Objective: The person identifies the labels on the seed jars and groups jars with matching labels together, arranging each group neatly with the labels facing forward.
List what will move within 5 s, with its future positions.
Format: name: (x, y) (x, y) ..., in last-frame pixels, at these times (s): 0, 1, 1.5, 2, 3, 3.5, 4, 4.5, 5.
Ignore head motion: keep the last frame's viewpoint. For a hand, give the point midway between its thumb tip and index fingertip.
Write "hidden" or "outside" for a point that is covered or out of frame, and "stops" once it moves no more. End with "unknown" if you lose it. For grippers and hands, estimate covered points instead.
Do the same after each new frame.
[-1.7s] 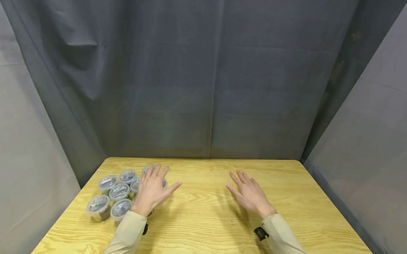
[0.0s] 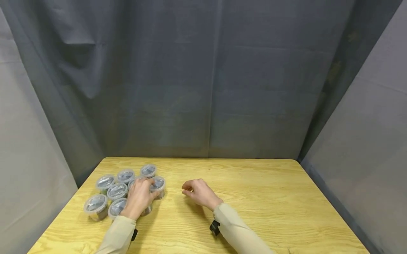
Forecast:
seed jar with purple label: (158, 187) (158, 187) (161, 187) (168, 183) (187, 179) (196, 176) (199, 177) (200, 180) (202, 180)
left hand: (165, 186) (165, 191) (168, 190) (175, 184) (192, 175) (196, 176) (202, 178) (204, 180) (205, 179)
right hand: (189, 188) (173, 187) (176, 186) (181, 180) (199, 178) (209, 175) (214, 176) stops

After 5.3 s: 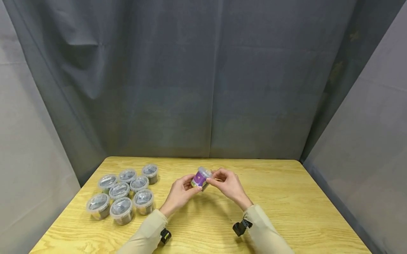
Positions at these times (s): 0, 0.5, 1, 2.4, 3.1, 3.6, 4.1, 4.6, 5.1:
seed jar with purple label: (202, 179) (203, 179) (204, 179) (204, 179) (204, 179) (210, 178) (214, 178) (220, 182) (228, 180)
left hand: (206, 180) (206, 180) (207, 181) (208, 180) (208, 180) (211, 176) (218, 171) (222, 180) (230, 179)
right hand: (215, 178) (217, 180) (217, 179) (217, 179) (218, 178) (222, 175) (225, 179) (229, 182) (234, 181)

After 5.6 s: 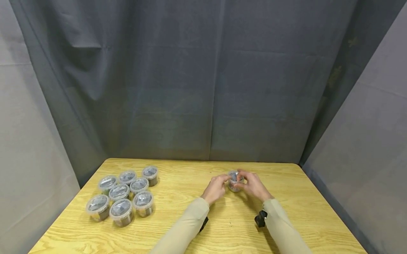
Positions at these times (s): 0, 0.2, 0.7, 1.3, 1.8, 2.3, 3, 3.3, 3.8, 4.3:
left hand: (233, 179) (234, 180) (235, 180) (231, 180) (228, 181) (218, 178) (197, 182) (188, 184) (172, 187) (161, 190)
right hand: (242, 182) (243, 181) (245, 180) (246, 180) (244, 177) (237, 174) (222, 184) (214, 187) (200, 194) (185, 201)

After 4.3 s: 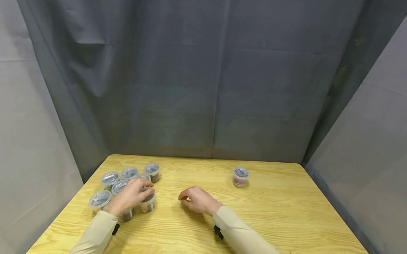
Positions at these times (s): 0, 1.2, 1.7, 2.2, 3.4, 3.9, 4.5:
seed jar with orange label: (147, 202) (146, 200) (149, 197) (163, 187) (191, 181) (199, 179) (203, 180)
left hand: (163, 187) (151, 202) (154, 200) (167, 190) (196, 177) (202, 178) (207, 180)
right hand: (186, 198) (160, 197) (161, 197) (174, 188) (203, 180) (213, 179) (217, 180)

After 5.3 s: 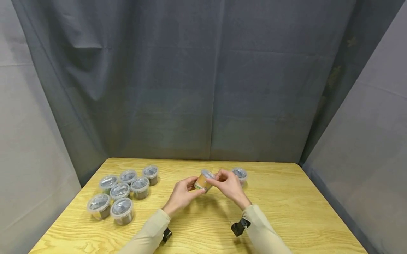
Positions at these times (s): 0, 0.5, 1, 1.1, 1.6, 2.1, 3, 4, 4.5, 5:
seed jar with orange label: (205, 181) (205, 181) (206, 182) (206, 182) (206, 181) (206, 180) (213, 183) (229, 190) (238, 196) (245, 195)
left hand: (208, 181) (209, 183) (209, 182) (209, 183) (211, 182) (211, 182) (215, 179) (233, 185) (239, 192) (247, 193)
right hand: (217, 180) (218, 181) (219, 180) (219, 180) (219, 179) (219, 179) (225, 180) (239, 188) (248, 193) (255, 194)

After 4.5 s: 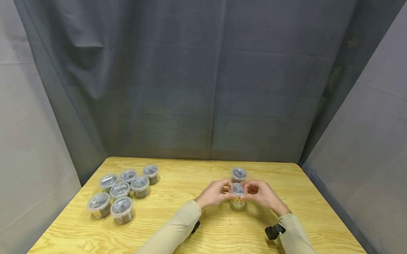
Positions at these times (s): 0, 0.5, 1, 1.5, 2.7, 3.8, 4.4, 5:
seed jar with orange label: (238, 195) (245, 194) stops
left hand: (239, 192) (247, 193) (248, 193) (248, 193) (248, 192) (213, 187) (186, 187) (160, 192)
right hand: (248, 193) (255, 193) (256, 193) (256, 194) (255, 193) (232, 184) (209, 192) (186, 198)

